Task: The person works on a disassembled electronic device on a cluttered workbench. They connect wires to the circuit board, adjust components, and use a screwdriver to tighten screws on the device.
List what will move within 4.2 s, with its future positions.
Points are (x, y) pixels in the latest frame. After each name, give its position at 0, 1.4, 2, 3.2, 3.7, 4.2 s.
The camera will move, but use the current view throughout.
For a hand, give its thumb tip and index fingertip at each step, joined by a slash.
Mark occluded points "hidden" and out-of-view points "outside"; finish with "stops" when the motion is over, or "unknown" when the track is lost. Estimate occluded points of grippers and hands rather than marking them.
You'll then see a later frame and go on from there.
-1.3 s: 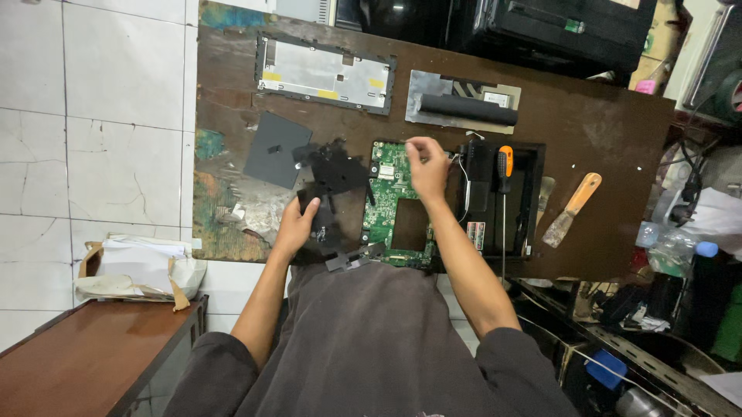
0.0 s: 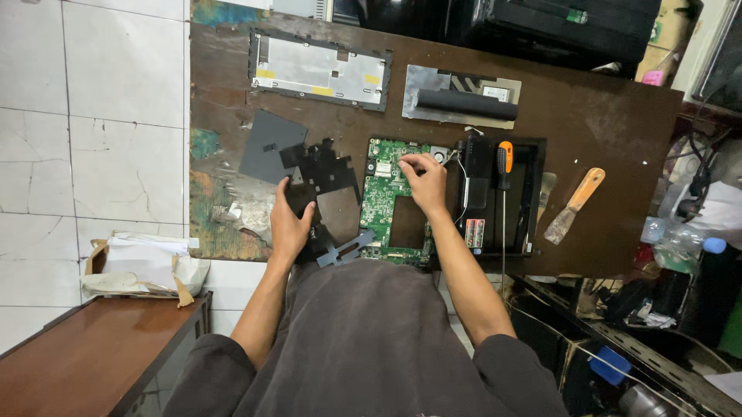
black plastic insulating sheet: (325, 199) (402, 203) (403, 203) (400, 201) stops
left hand: (313, 206)/(286, 177) (394, 200)/(382, 170) (390, 201)/(382, 174) (383, 212)/(383, 188) (385, 199)/(383, 169) (383, 201)/(393, 158)
right hand: (401, 164)/(400, 160) (464, 195)/(462, 190) (460, 197)/(458, 192) (424, 204)/(422, 182) (388, 188)/(391, 162) (386, 185)/(403, 155)

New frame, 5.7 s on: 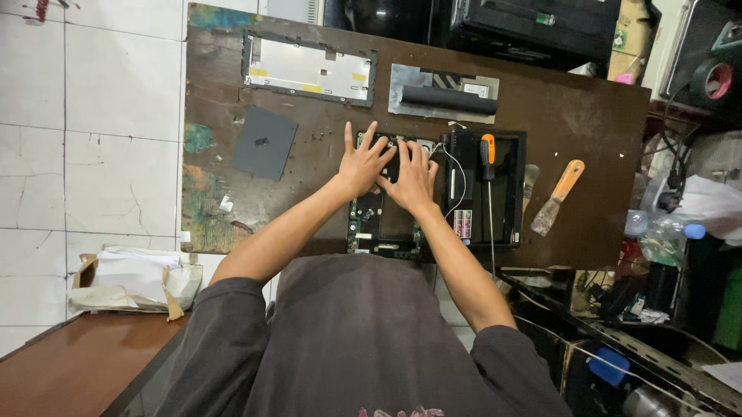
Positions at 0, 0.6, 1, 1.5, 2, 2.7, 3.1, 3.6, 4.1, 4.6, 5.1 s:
left hand: (373, 193)/(392, 151) (373, 194)/(393, 151) (373, 193)/(393, 150) (378, 187)/(394, 150) (376, 192)/(395, 151) (372, 235)/(368, 221) (357, 234)/(364, 229) (354, 241)/(366, 233) (353, 235)/(369, 224) (366, 221)/(372, 212) (367, 231)/(366, 229)
right hand: (379, 181)/(399, 142) (361, 226)/(382, 180) (362, 221)/(383, 181) (369, 217)/(384, 183) (367, 223)/(387, 189) (437, 229)/(429, 213) (421, 218)/(421, 215) (395, 226)/(393, 221) (399, 227)/(396, 222) (391, 229)/(388, 223) (410, 219)/(410, 212)

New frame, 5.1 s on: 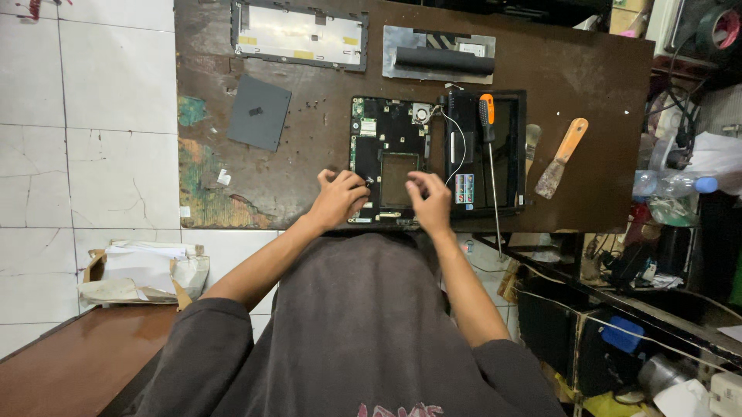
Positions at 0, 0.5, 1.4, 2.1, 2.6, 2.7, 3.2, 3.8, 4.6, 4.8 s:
thin white wire: (465, 145) (464, 144) (464, 146) (465, 145) (464, 146) (464, 146) (453, 150) (451, 150) (419, 134) (422, 135)
left hand: (365, 199)/(364, 197) (368, 176)/(374, 168) (376, 157)/(380, 150) (377, 157)/(378, 153) (361, 195)/(365, 192) (361, 195)/(365, 192) (383, 204)/(390, 196) (415, 181)/(412, 168) (391, 160)/(382, 135) (376, 170)/(368, 140)
right hand: (408, 184)/(408, 176) (424, 182)/(419, 177) (419, 179)/(413, 167) (416, 185)/(411, 174) (396, 186)/(393, 183) (396, 180)/(394, 174) (442, 167)/(446, 165) (448, 191)/(436, 181) (397, 157)/(386, 146) (379, 166)/(368, 155)

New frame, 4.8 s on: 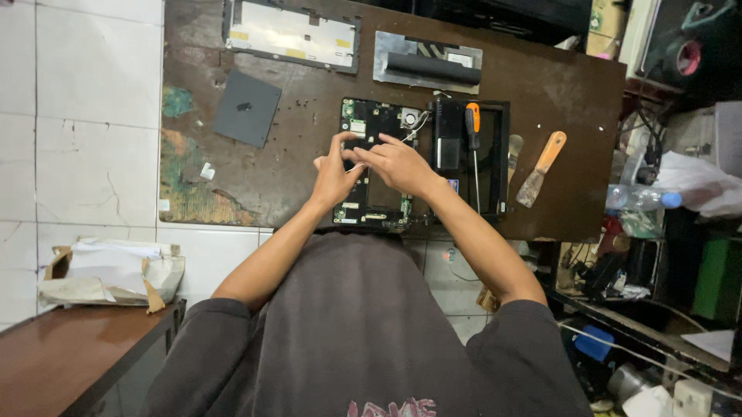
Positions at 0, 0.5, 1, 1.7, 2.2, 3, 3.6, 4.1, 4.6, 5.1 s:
thin white wire: (409, 136) (404, 144) (407, 150) (378, 140) (394, 150) (385, 153) (400, 156) stops
left hand: (363, 168)/(355, 137) (344, 166)/(355, 164) (367, 181)/(368, 174) (346, 160)/(347, 157) (352, 159)/(352, 156) (354, 153)/(356, 142) (357, 178)/(361, 170) (359, 153)/(363, 139) (372, 149)/(371, 150) (368, 178)/(372, 174)
right hand: (366, 164)/(355, 153) (364, 175)/(357, 172) (372, 179)/(367, 178) (411, 153)/(415, 135) (407, 148)/(405, 133) (384, 143)/(382, 135) (393, 131)/(387, 124) (390, 136)/(386, 132) (397, 139)/(391, 139) (435, 161)/(435, 149)

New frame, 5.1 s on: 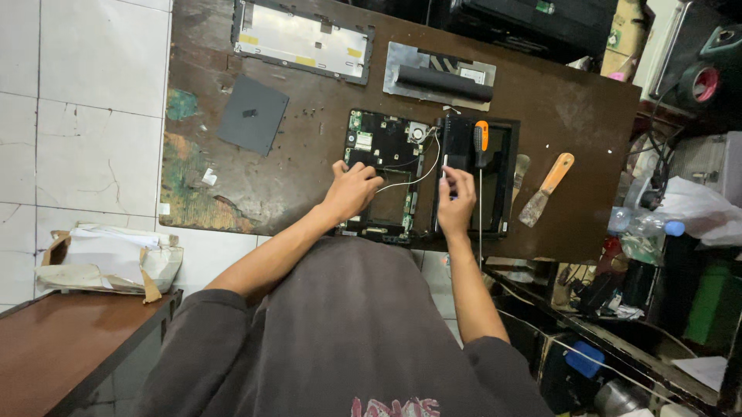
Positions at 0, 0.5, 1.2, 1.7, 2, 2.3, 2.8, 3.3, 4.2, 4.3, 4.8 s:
thin white wire: (423, 176) (427, 174) (435, 186) (421, 186) stops
thin black wire: (400, 164) (404, 172) (400, 153) (391, 133) (386, 137) (390, 125) (383, 128) (378, 128) (387, 132) stops
left hand: (374, 191)/(378, 187) (389, 188)/(390, 189) (371, 164)/(377, 161) (363, 120)/(367, 113) (370, 132)/(374, 126) (372, 137)/(373, 134) (363, 154)/(369, 141) (367, 119)/(365, 115) (378, 151)/(385, 138) stops
right hand: (443, 180)/(444, 168) (433, 182)/(438, 178) (434, 183)/(439, 165) (425, 157)/(430, 137) (398, 136)/(393, 130) (404, 132)/(403, 122) (394, 130)/(392, 124) (393, 128)/(387, 127) (397, 129)/(395, 127) (396, 132)/(394, 128) (399, 137)/(400, 136)

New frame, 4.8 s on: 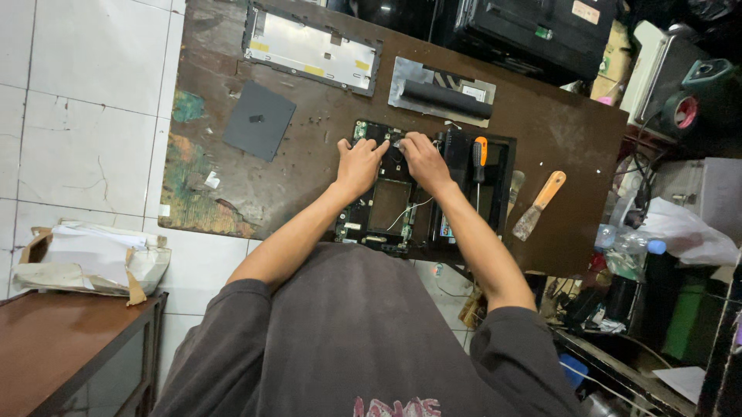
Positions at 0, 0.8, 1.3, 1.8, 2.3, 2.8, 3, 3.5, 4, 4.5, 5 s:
left hand: (379, 160)/(388, 145) (362, 149)/(368, 132) (374, 167)/(384, 157) (372, 163)/(379, 152) (387, 157)/(384, 150) (390, 150)/(385, 145) (388, 147)/(385, 144) (380, 157)/(392, 143) (379, 145)/(389, 141) (379, 150)/(387, 141) (380, 152)/(382, 153)
right hand: (402, 147)/(403, 147) (399, 132)/(395, 132) (398, 141)/(392, 136) (396, 140)/(396, 140) (399, 142)/(399, 140) (397, 141)/(396, 141) stops

